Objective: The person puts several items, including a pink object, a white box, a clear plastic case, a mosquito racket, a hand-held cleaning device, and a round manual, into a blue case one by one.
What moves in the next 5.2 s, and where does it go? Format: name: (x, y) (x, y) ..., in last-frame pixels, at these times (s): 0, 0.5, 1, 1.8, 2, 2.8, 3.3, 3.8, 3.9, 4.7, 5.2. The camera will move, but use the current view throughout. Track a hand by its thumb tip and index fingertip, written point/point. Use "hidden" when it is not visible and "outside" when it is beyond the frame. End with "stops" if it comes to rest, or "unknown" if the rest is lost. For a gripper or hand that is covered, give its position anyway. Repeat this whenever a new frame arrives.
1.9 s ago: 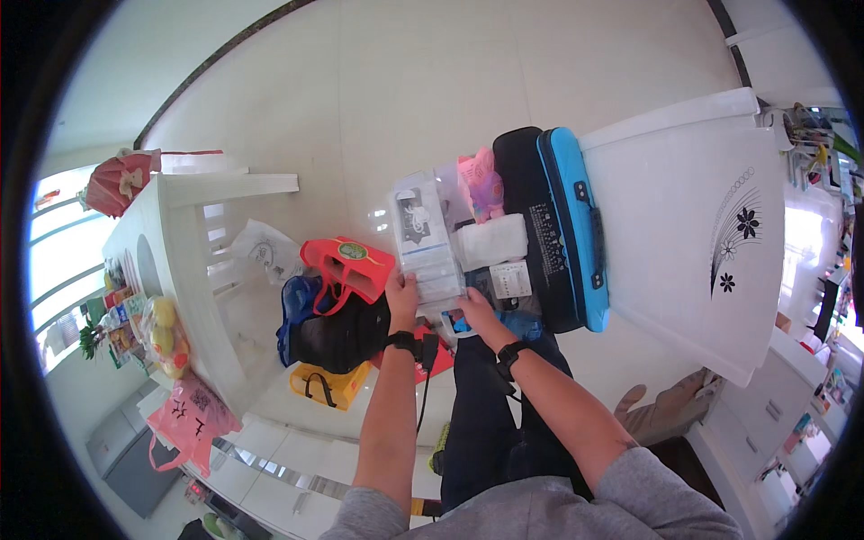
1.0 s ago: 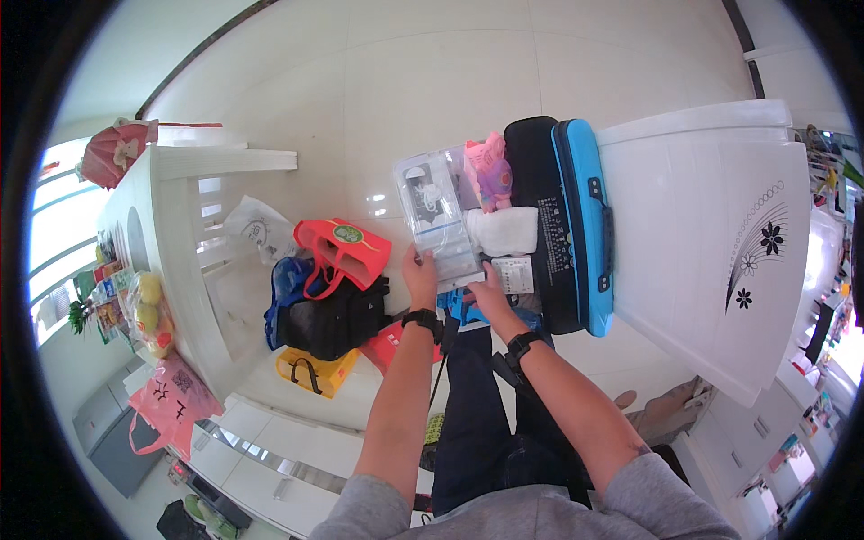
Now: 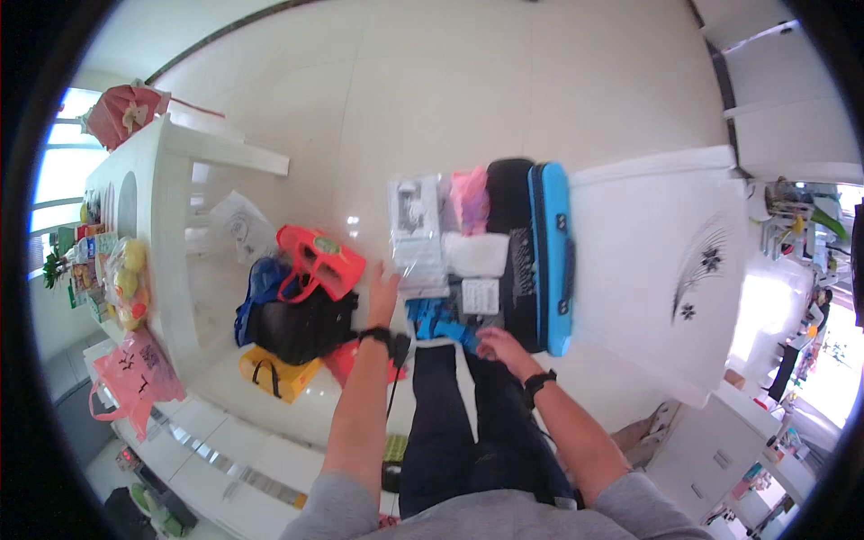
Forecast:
left hand: (399, 278)/(382, 264) (403, 409)/(401, 404) (439, 446)/(437, 436) (501, 499)/(503, 496) (487, 522)/(487, 517) outside outside outside outside outside outside
right hand: (485, 342)/(478, 336) (542, 346)/(539, 344) (534, 349)/(535, 347) (397, 429)/(395, 430) (389, 449)/(390, 448) (376, 522)/(376, 518) outside outside outside outside outside

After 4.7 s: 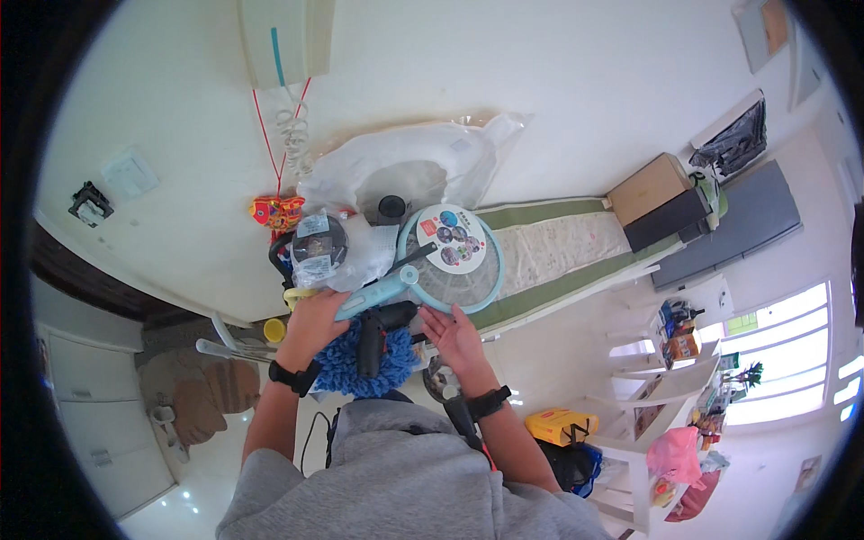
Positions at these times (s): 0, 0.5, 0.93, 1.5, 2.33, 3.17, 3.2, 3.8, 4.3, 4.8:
light blue mosquito racket: (428, 267) (436, 267) (448, 277) (485, 281) (490, 280) (500, 295) (502, 297) (547, 341) (605, 437) (604, 510)
round printed hand fan with black handle: (451, 240) (458, 240) (470, 248) (504, 247) (467, 231) stops
left hand: (346, 323)/(347, 297) (353, 323)/(356, 294) (361, 330)/(361, 302) (391, 341)/(403, 309) (405, 336)/(415, 304) (412, 337)/(424, 306) (412, 337)/(426, 306) (457, 389)/(478, 358) (535, 471)/(563, 446) (571, 499)/(591, 487)
right hand: (456, 306)/(435, 303) (466, 302)/(448, 302) (437, 316)/(421, 311) (426, 321)/(416, 309) (423, 331)/(418, 306) (436, 318)/(427, 309) (438, 319)/(428, 310) (500, 362)/(483, 355) (573, 450)/(561, 440) (590, 502)/(586, 490)

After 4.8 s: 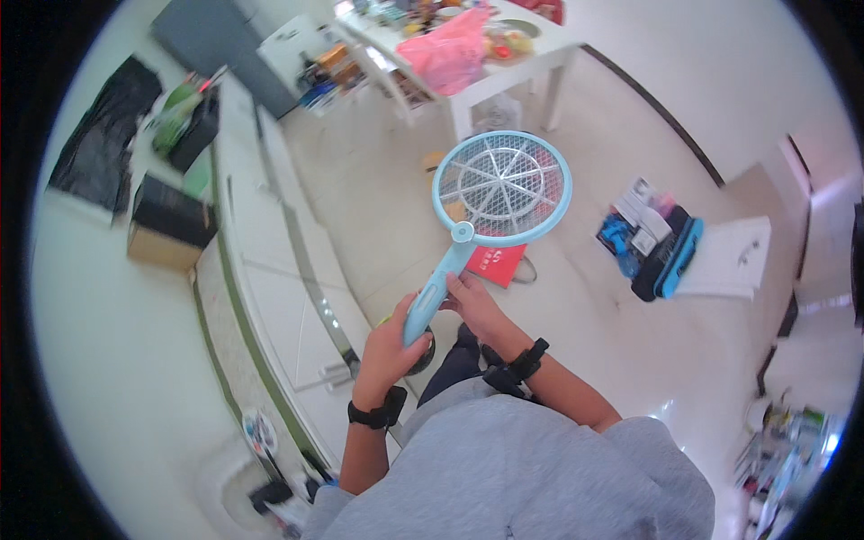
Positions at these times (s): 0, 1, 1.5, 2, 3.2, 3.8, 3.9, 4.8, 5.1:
light blue mosquito racket: (487, 207) (682, 206) (700, 202) (691, 197) (680, 204) (669, 214) stops
left hand: (428, 337)/(414, 297) (620, 264)/(625, 238) (648, 259)/(644, 253) (652, 237)/(647, 239) (649, 247)/(643, 247) (630, 262)/(626, 261) (628, 262)/(621, 260) (636, 278)/(634, 275) (643, 279)/(638, 279)
right hand: (451, 273)/(437, 276) (645, 229)/(641, 223) (676, 223)/(671, 218) (657, 213)/(653, 216) (647, 229)/(644, 231) (635, 253)/(634, 254) (637, 252)/(634, 253) (648, 270)/(645, 271) (651, 276)/(647, 277)

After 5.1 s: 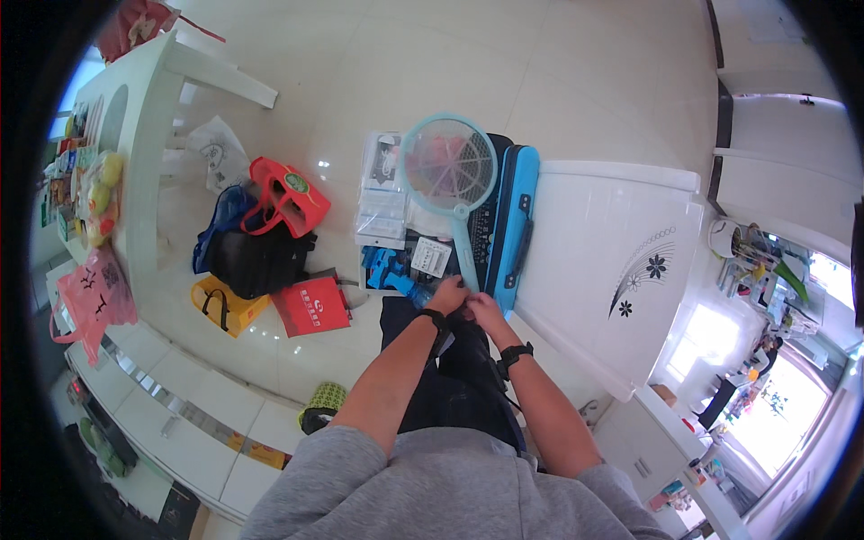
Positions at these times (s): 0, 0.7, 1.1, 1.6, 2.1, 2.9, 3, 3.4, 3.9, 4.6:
left hand: (465, 289)/(461, 284) (444, 300)/(446, 304) (392, 310)/(394, 315) (388, 417)/(394, 414) (436, 463)/(440, 459) outside outside outside outside outside
right hand: (467, 302)/(465, 299) (477, 316)/(474, 314) (485, 332)/(486, 333) (498, 300)/(494, 293) (410, 352)/(412, 344) (352, 511)/(353, 508) (353, 539)/(354, 537) outside outside outside

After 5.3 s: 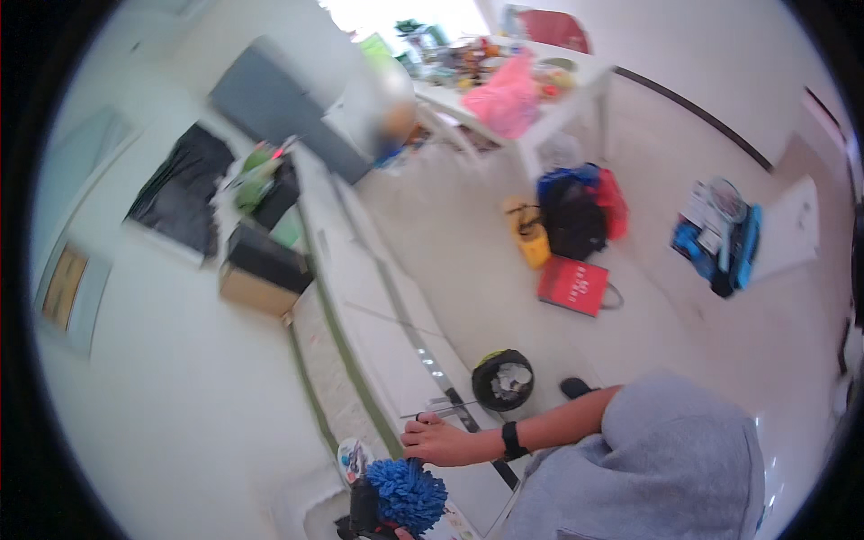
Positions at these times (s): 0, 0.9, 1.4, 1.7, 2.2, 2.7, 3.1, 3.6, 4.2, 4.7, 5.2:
black cordless screwdriver: (365, 509) (603, 327) (711, 242) (746, 229) (772, 157) (769, 98) (784, 109) (781, 115) (749, 161) (734, 179) (732, 184)
blue fluffy duster with black handle: (408, 493) (617, 359) (726, 298) (754, 279) (771, 180) (783, 100) (799, 106) (786, 135) (763, 186) (758, 190) (752, 216)
left hand: (399, 528)/(377, 533) (589, 357)/(575, 325) (713, 267)/(698, 236) (749, 242)/(737, 212) (769, 155)/(760, 128) (770, 89)/(760, 62) (792, 106)/(781, 76) (791, 114)/(779, 86) (751, 165)/(743, 147) (735, 180)/(732, 182) (737, 187)/(736, 192)
right hand: (421, 459)/(413, 457) (641, 382)/(644, 361) (726, 348)/(729, 328) (749, 341)/(751, 322) (782, 247)/(777, 243) (796, 236)/(789, 243) (788, 174)/(784, 164) (784, 162)/(779, 166) (791, 200)/(789, 205) (785, 180)/(782, 180) (758, 182)/(758, 189)

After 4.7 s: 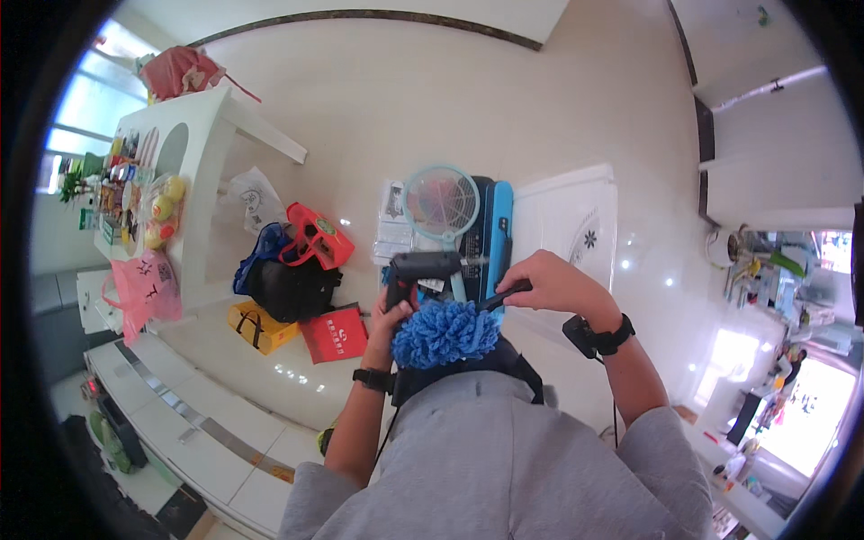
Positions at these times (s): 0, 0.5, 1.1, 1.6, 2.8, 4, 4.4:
black cordless screwdriver: (416, 271) (419, 267) (441, 247) (444, 247) (411, 290) (413, 275) (416, 276)
blue fluffy duster with black handle: (447, 333) (469, 302) (477, 280) (470, 281) stops
left hand: (406, 305)/(408, 289) (419, 295)/(426, 285) (450, 266)/(449, 262) (449, 267)/(447, 263) (426, 317)/(427, 316) (417, 298)/(415, 300) (420, 297)/(415, 300)
right hand: (510, 303)/(508, 292) (472, 239)/(475, 246) (458, 222)/(463, 227) (466, 236)/(471, 227) (410, 315)/(415, 300) (418, 303)/(420, 298) (425, 324)/(425, 323)

